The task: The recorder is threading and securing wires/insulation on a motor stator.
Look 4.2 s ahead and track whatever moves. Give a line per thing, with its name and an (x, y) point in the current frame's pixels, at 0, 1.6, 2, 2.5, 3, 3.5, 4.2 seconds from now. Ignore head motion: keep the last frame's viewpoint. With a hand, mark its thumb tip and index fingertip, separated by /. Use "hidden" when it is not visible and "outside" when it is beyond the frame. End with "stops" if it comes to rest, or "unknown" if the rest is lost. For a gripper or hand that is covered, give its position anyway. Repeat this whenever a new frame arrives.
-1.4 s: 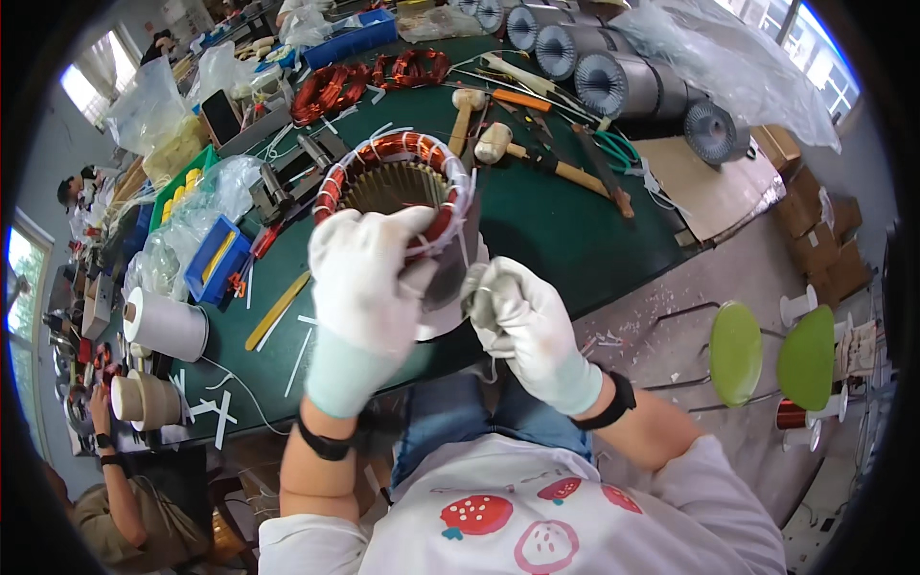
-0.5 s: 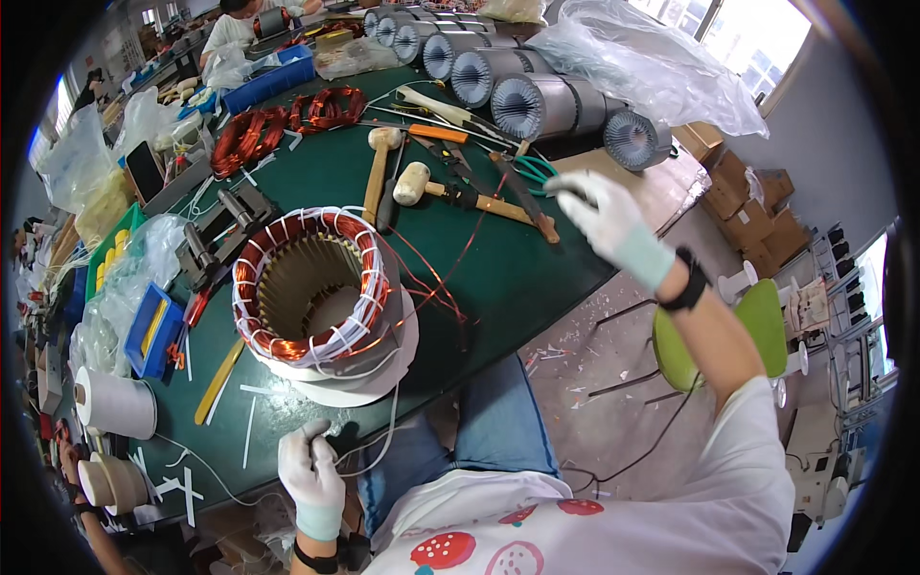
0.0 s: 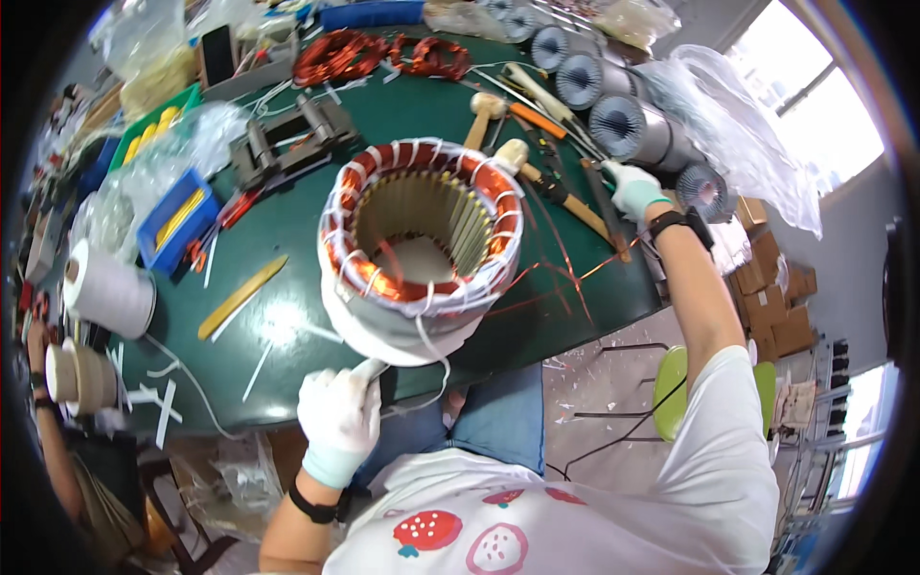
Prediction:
green-handled scissors: (592, 155) (545, 340) (543, 350) (623, 191) stops
white lacing cord: (431, 391) (414, 325) (416, 344) (284, 446) (299, 447) hidden hidden
metal lacing needle: hidden (417, 371) (443, 390) (248, 386) hidden hidden hidden
left hand: (366, 386)/(373, 366) (407, 339)/(397, 327) (429, 358)/(422, 350) (254, 420)/(263, 423) (232, 327)/(239, 311) outside unknown
right hand: (611, 190)/(599, 164) (547, 388)/(492, 327) (521, 384)/(476, 351) (636, 283)/(636, 242) (482, 409)/(470, 400) (492, 336)/(494, 334) (489, 342)/(490, 332)

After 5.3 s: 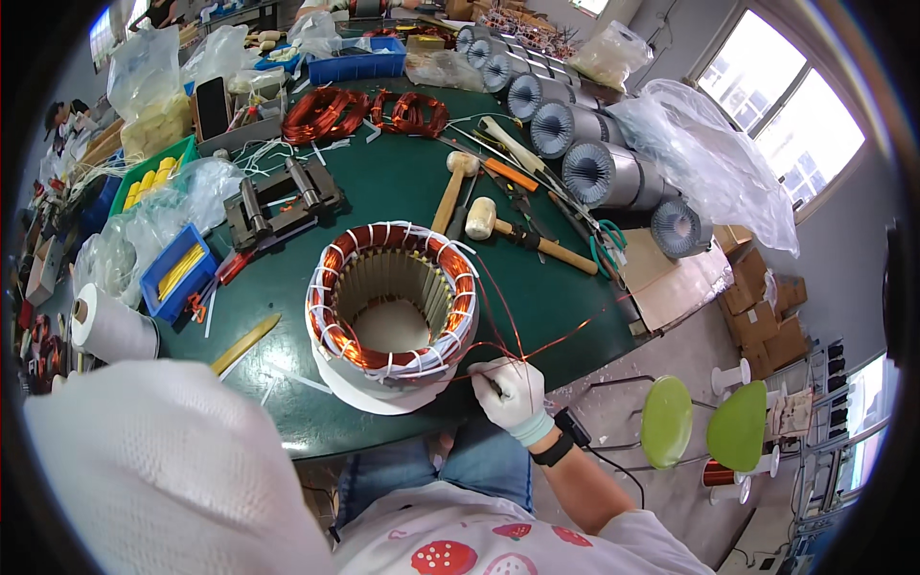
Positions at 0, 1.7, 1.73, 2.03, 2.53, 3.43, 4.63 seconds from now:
left hand: outside (310, 409)/(309, 408) (307, 409)/(306, 408) (310, 415)/(307, 411) (342, 411)/(329, 411) (339, 412)/(326, 412) (245, 299)/(236, 280)
right hand: (474, 376)/(474, 372) (467, 380)/(470, 374) (464, 382)/(467, 375) (457, 381)/(459, 373) (493, 369)/(489, 368) stops

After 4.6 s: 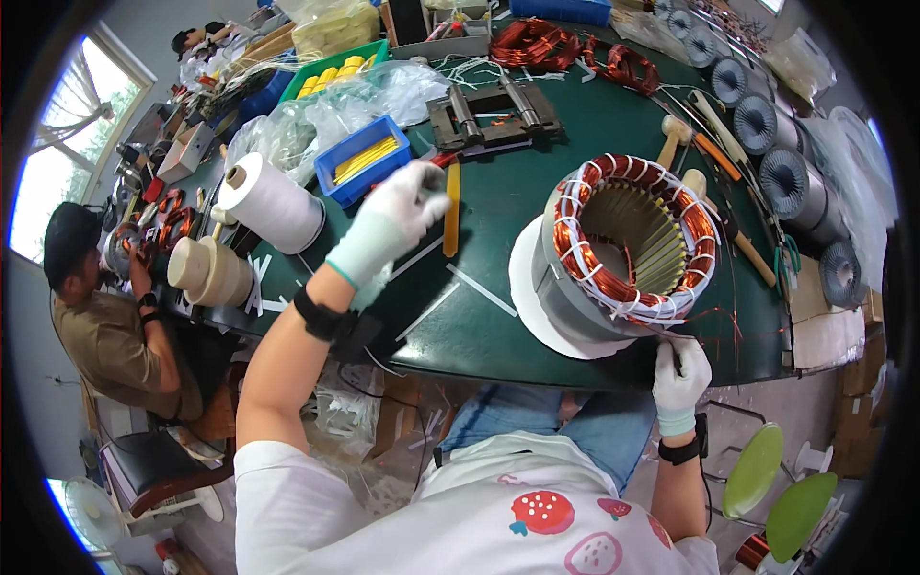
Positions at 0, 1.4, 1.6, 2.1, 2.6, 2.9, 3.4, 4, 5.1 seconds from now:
flat bamboo stick: (451, 208) (455, 246) (457, 254) (519, 145) stops
small blue bin of yellow strips: (362, 160) (362, 160) (362, 160) (362, 160) (341, 154) (336, 150) (360, 156) stops
red utility knife: (436, 162) (475, 139) stops
small orange wire scrap: (379, 198) (379, 198) (379, 198) (379, 198) (379, 198) (379, 198) (379, 198) (338, 227) (297, 316)
white insulation paper scraps: (454, 290) (454, 290) (454, 290) (454, 290) (454, 290) (454, 290) (430, 255) (350, 217) hidden
left hand: (442, 201)/(435, 181) (448, 210)/(468, 198) (433, 231)/(462, 222) (427, 163)/(427, 151) (417, 147)/(419, 132) (415, 146)/(421, 136) (478, 355)/(503, 294) (384, 275)/(361, 227) (256, 353)/(233, 335)

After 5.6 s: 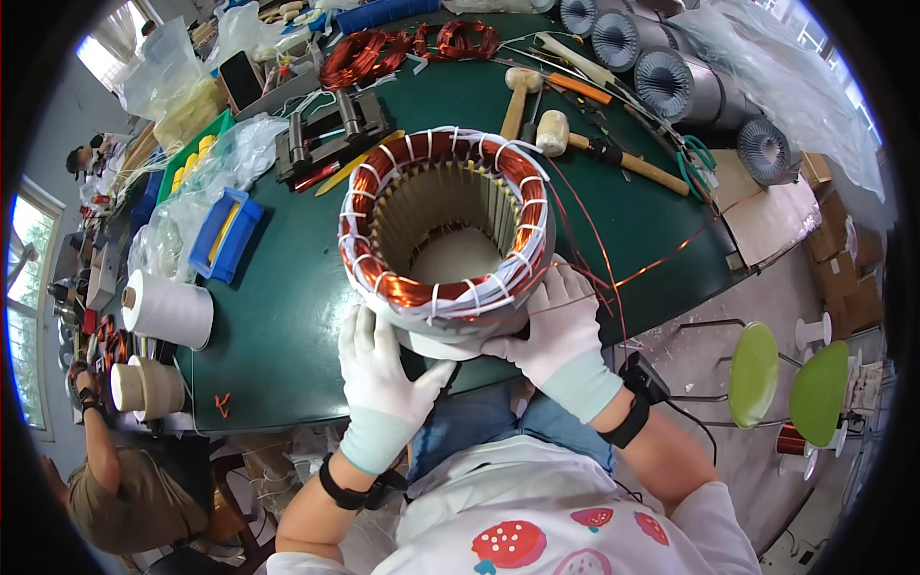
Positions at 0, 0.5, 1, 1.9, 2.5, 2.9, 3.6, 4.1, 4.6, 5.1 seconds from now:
motor stator with copper windings: (447, 234) (418, 204) (426, 200) (427, 231) (419, 196) stops
white round base pad: (448, 349) (430, 314) (418, 281) (443, 223) (453, 265) stops
wooden mallet: (517, 99) (517, 99) (517, 99) (517, 99) (517, 99) (556, 84) (542, 68) stops
mallet with black-taped handle: (605, 152) (605, 152) (605, 152) (605, 152) (605, 152) (640, 130) (641, 109) (662, 145) stops
dark metal file: (532, 122) (532, 122) (532, 122) (532, 122) (532, 122) (582, 85) (588, 38) stops
left hand: (444, 371)/(382, 304) (418, 338)/(379, 291) (407, 317)/(373, 277) (347, 404)/(342, 354) (373, 499)/(369, 482) (385, 518)/(383, 507) (435, 532)/(432, 525) (463, 538)/(461, 532) (483, 573)/(481, 563) (482, 563)/(480, 553)
right hand: (491, 345)/(533, 263) (471, 304)/(509, 232) (466, 278)/(500, 223) (484, 327)/(513, 256) (476, 202)/(466, 190) (596, 178)/(583, 171) (607, 123)/(596, 126) (582, 78)/(584, 92) (568, 166)/(548, 165) (582, 152)/(564, 138)

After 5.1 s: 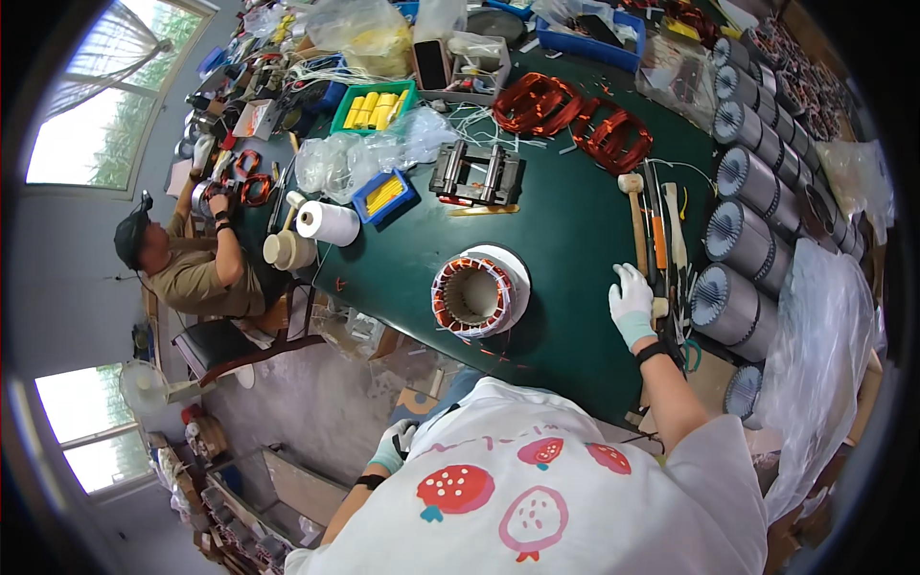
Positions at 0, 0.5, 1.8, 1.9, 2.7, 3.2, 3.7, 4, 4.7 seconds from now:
dark rectangular sharpening stone: hidden hidden hidden hidden hidden (339, 259) (484, 421) (495, 419) (441, 419)
thin metal blade: hidden hidden hidden hidden hidden (344, 239) (425, 300) (446, 338) (450, 356)
left hand: (413, 426)/(416, 421) (419, 403)/(420, 397) (311, 206)/(300, 194) (311, 206)/(300, 193) (331, 189)/(334, 185) (316, 261)/(317, 257) (421, 310)/(431, 301) (438, 358)/(441, 355) (446, 354)/(454, 352)
right hand: (615, 287)/(616, 269) (587, 388)/(583, 380) (523, 445)/(525, 450) (521, 445)/(524, 450) (493, 425)/(497, 429) (405, 367)/(425, 345) (471, 419)/(507, 399) (483, 436)/(494, 404) (457, 398)/(443, 390)

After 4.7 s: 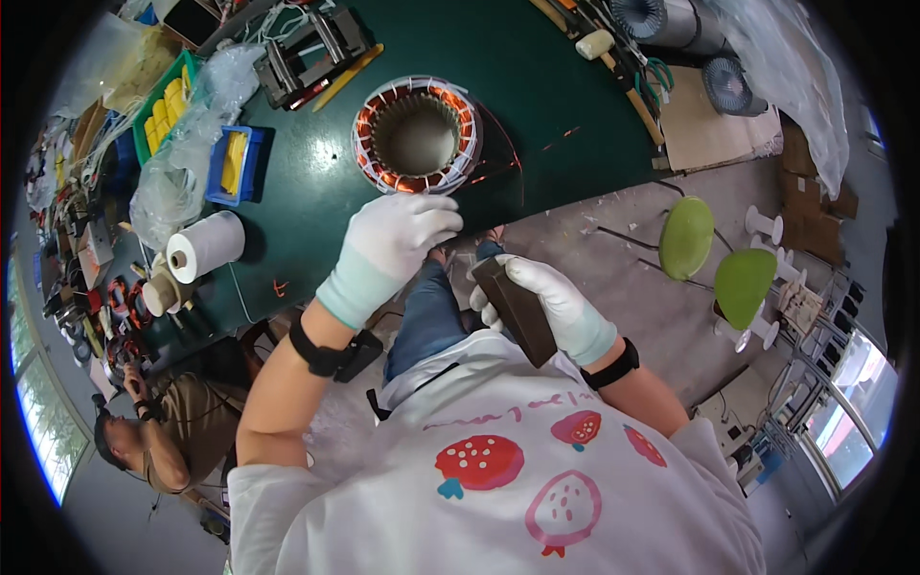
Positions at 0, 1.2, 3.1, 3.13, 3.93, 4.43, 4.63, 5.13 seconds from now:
dark rectangular sharpening stone: (515, 309) (542, 324) (545, 285) (545, 281) (524, 310) (518, 298) (538, 271) (541, 280)
thin metal blade: (448, 230) (483, 247) (513, 277) (512, 275) (501, 248) (490, 232) (499, 242) (498, 241)
left hand: (442, 232)/(449, 220) (469, 243)/(476, 237) (507, 284)/(511, 257) (494, 274)/(499, 247) (474, 238)/(488, 233) stops
right hand: (510, 265)/(480, 275) (509, 268)/(499, 285) (524, 310)/(525, 242) (526, 311)/(528, 245) (510, 266)/(501, 282) (499, 253)/(492, 265) (505, 264)/(513, 263) (521, 277)/(531, 273)

